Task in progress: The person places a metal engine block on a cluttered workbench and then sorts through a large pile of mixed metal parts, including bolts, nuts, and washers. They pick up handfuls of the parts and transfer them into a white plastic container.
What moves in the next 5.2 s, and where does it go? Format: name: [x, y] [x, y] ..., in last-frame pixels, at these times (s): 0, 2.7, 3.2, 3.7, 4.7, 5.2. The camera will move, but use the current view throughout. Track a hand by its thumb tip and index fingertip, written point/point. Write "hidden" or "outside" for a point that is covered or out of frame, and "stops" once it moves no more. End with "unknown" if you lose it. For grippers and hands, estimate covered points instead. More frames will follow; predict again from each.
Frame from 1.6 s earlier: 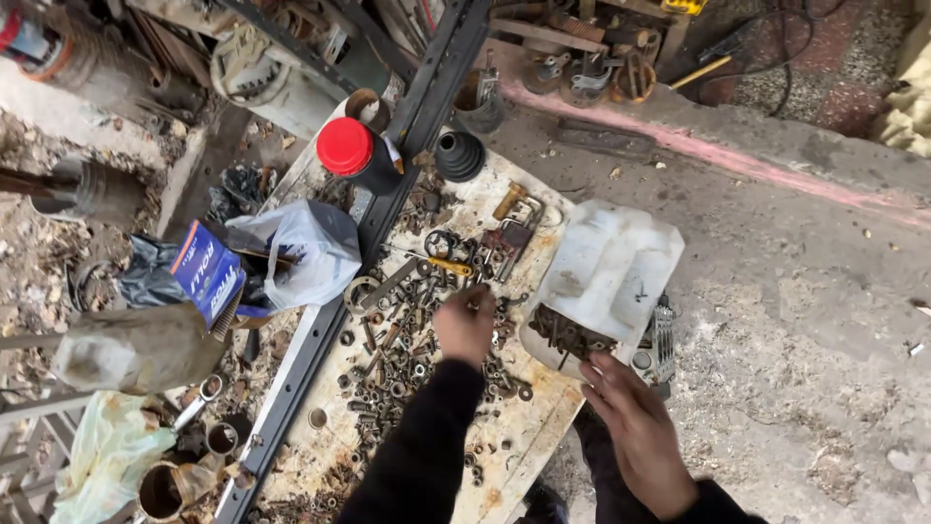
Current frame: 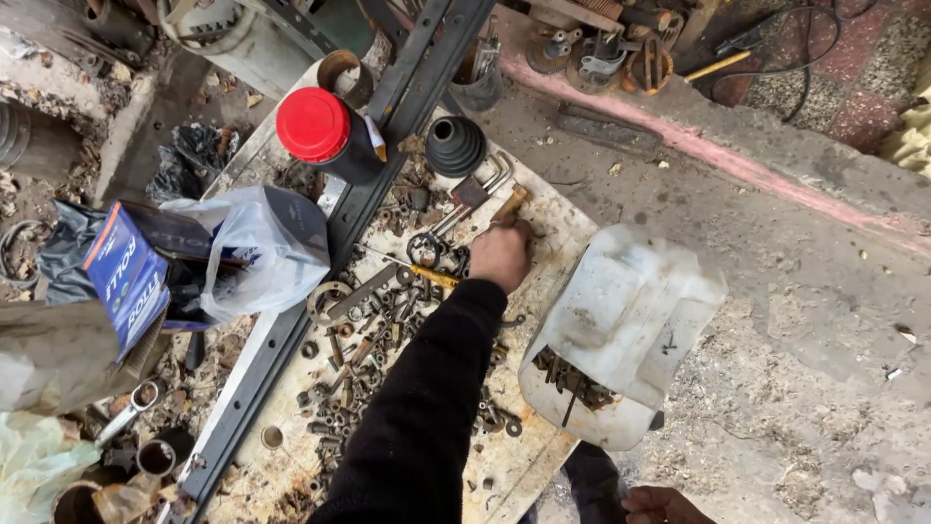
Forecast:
yellow utility knife: [433, 275] outside outside hidden hidden hidden
right hand: [653, 507]/[642, 497] outside outside [738, 246]/[719, 234] outside/[524, 484] [424, 427]/[428, 385]

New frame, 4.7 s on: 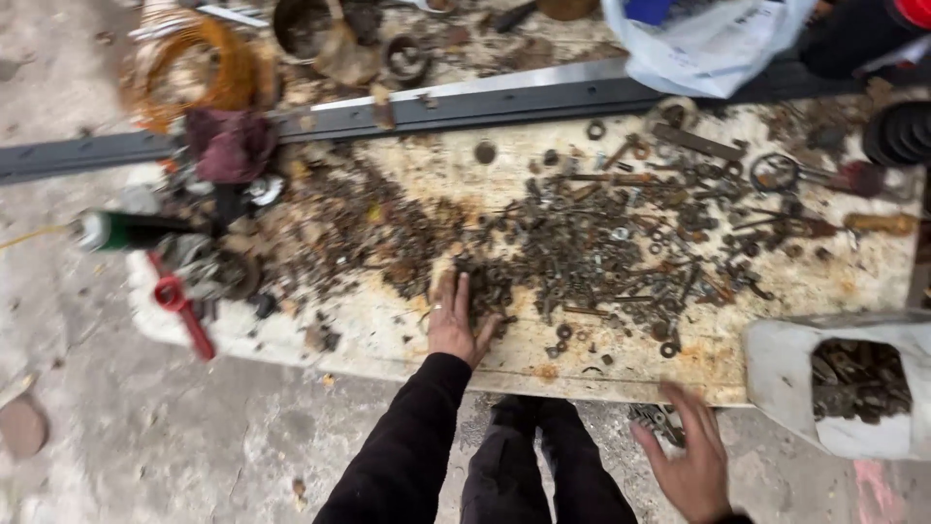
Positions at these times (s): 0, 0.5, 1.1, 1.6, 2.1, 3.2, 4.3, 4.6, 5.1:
handful of nuts and bolts: hidden [567, 267] [581, 278] [591, 287] [727, 377] hidden hidden hidden hidden
handful of nuts and bolts: hidden hidden hidden hidden hidden [588, 241] [578, 257] [577, 269] [715, 346]
left hand: [498, 317]/[460, 274] [535, 274]/[518, 252] [552, 268]/[563, 255] [553, 269]/[567, 267] [713, 332]/[725, 343] [571, 287]/[561, 252] [563, 242]/[574, 229] [556, 247]/[566, 244] [707, 299]/[713, 301]
right hand: [634, 425]/[665, 385] [601, 271]/[621, 248] [613, 268]/[601, 249] [651, 280]/[623, 281] [789, 409]/[764, 387] [631, 383]/[678, 368] [602, 261]/[603, 238] [615, 270]/[598, 261] [754, 355]/[731, 333]

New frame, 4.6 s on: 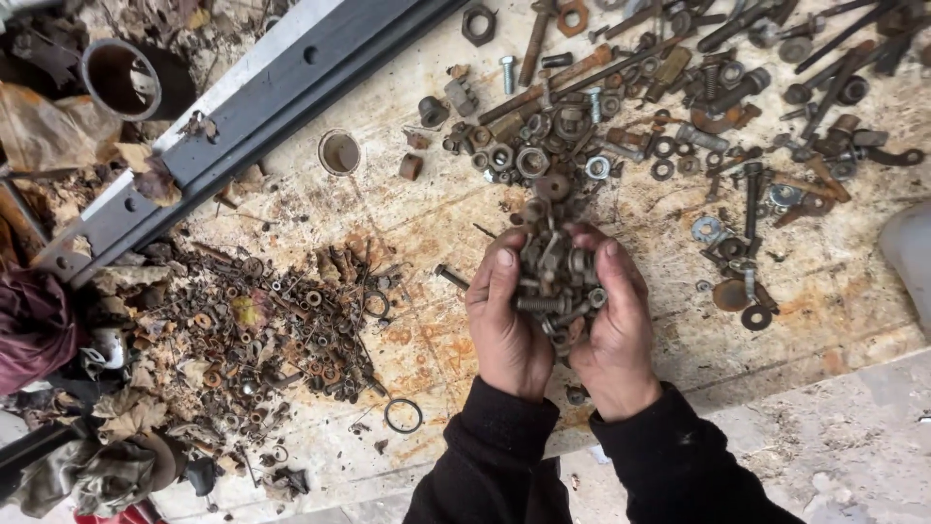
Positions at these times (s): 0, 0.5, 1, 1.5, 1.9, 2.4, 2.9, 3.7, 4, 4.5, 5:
handful of nuts and bolts: [553, 277] [919, 409] outside hidden hidden hidden hidden hidden hidden hidden hidden
left hand: [502, 255]/[519, 237] [865, 321]/[873, 301] outside outside [559, 445]/[529, 398] [622, 283]/[593, 198] [505, 207]/[443, 160] [652, 219]/[617, 143] [631, 83]/[587, 28] outside outside
right hand: [617, 248]/[585, 239] outside/[928, 332] outside outside outside [645, 300]/[739, 250] [726, 235]/[787, 159] [715, 221]/[733, 161] [724, 197]/[726, 159] [665, 187]/[674, 159] [690, 28]/outside

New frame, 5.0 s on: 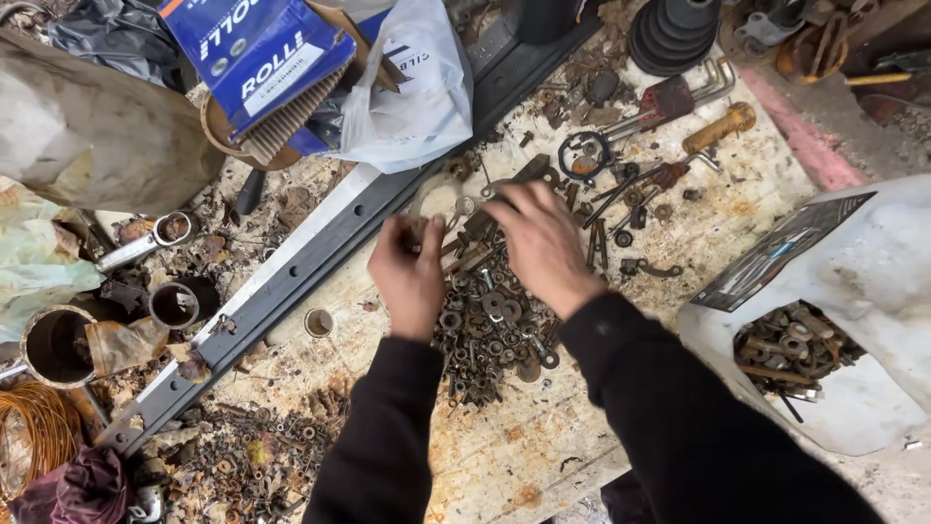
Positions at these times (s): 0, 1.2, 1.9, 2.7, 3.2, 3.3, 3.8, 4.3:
thin black ring: [583, 154] [583, 154] [586, 154] [456, 200] [448, 191] [436, 154] [450, 206] [462, 250]
large silver flange ring: [439, 201] [515, 346] stops
flat rusty metal bar: [512, 186] [496, 66] stops
left hand: [439, 224]/[429, 228] [461, 223]/[446, 194] [507, 268]/[499, 237] [451, 421]/[440, 400] [445, 450]/[436, 434] [446, 458]/[437, 439] [444, 472]/[438, 459] [425, 316]/[402, 286]
right hand: [510, 227]/[495, 202] [521, 257]/[526, 238] [586, 190]/[594, 169] [471, 192]/[485, 175] [458, 189]/[461, 185] [452, 158]/[456, 163] [388, 54]/[370, 53] [519, 358]/[546, 306]

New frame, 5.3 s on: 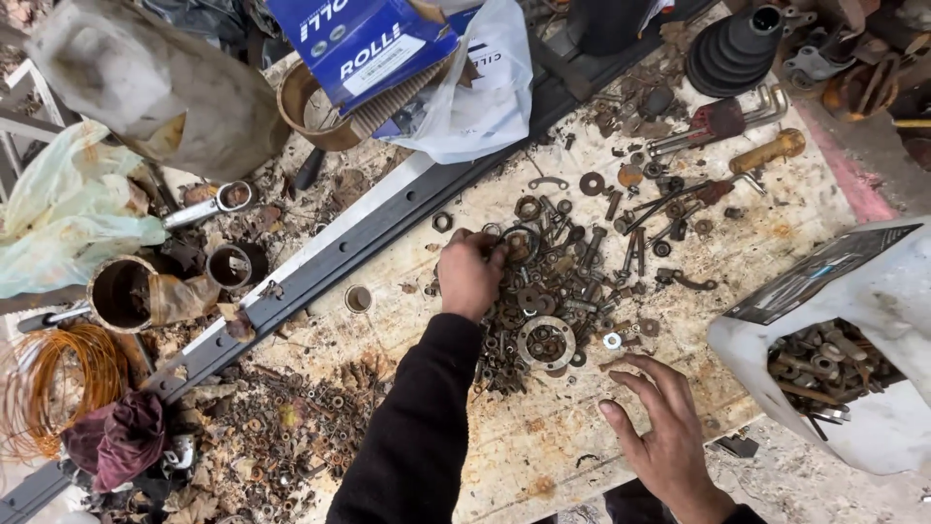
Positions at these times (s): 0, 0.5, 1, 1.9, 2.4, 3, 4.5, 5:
thin black ring: [519, 245] [439, 97] hidden hidden hidden hidden hidden hidden
large silver flange ring: [545, 342] [545, 342] [545, 342] [531, 342] [546, 366] [791, 500] hidden [853, 426]
handful of nuts and bolts: hidden hidden [518, 301] [523, 309] [521, 347] [781, 459] [914, 379] hidden
left hand: [503, 254]/[493, 243] [412, 121]/[419, 126] [416, 121]/[404, 101] [500, 303]/[503, 281] [486, 329]/[506, 314] [739, 398]/[769, 394] [892, 330]/[886, 346] [888, 457]/outside
right hand: [606, 407]/[619, 377] [631, 426]/[638, 395] [637, 438]/[643, 399] [533, 323]/[553, 287] [559, 330]/[540, 311] [864, 461]/[807, 407] outside outside/[922, 415]

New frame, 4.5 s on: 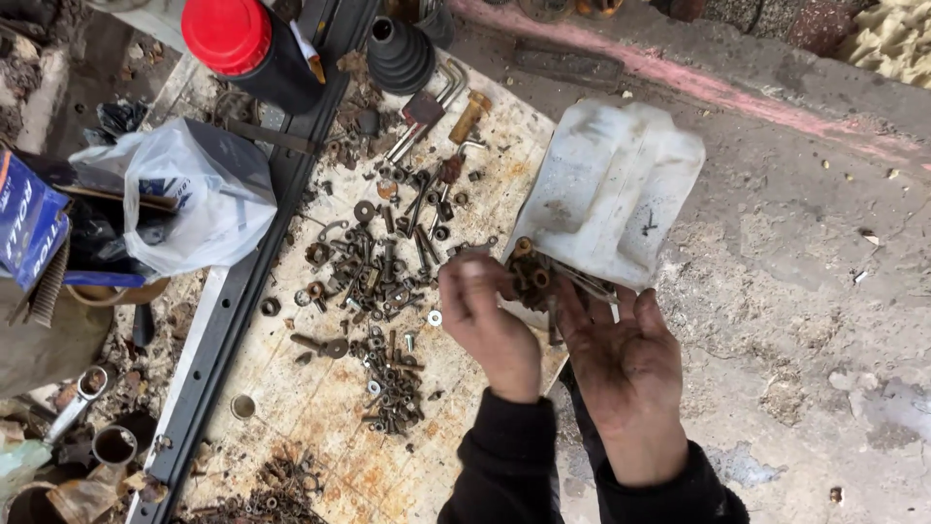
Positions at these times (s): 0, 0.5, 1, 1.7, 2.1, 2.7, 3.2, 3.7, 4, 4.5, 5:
large silver flange ring: hidden [607, 308] [596, 272] [596, 272] [596, 272] [596, 272] [596, 272] hidden hidden hidden hidden
handful of nuts and bolts: hidden hidden hidden [383, 302] [376, 311] [369, 313] [372, 318] [378, 357] [386, 381] [561, 307] [569, 301]
left hand: [460, 267]/[494, 269] [590, 334]/[602, 306] [523, 404]/[514, 375] [409, 339]/[332, 311] [392, 367]/[363, 325] [338, 296]/[305, 264] [341, 310]/[356, 286] [321, 352]/[337, 342] [320, 368]/[339, 359] [489, 274]/[515, 271] [444, 283]/[479, 251]
right hand: [650, 286]/[617, 260] [664, 311]/[611, 284] [604, 426]/[595, 384] [417, 302]/[430, 235] [406, 323]/[408, 282] [388, 282]/[392, 242] [375, 297]/[371, 272] [396, 307]/[380, 311] [418, 326]/[397, 327] [606, 275]/[561, 253] [627, 287]/[595, 258]

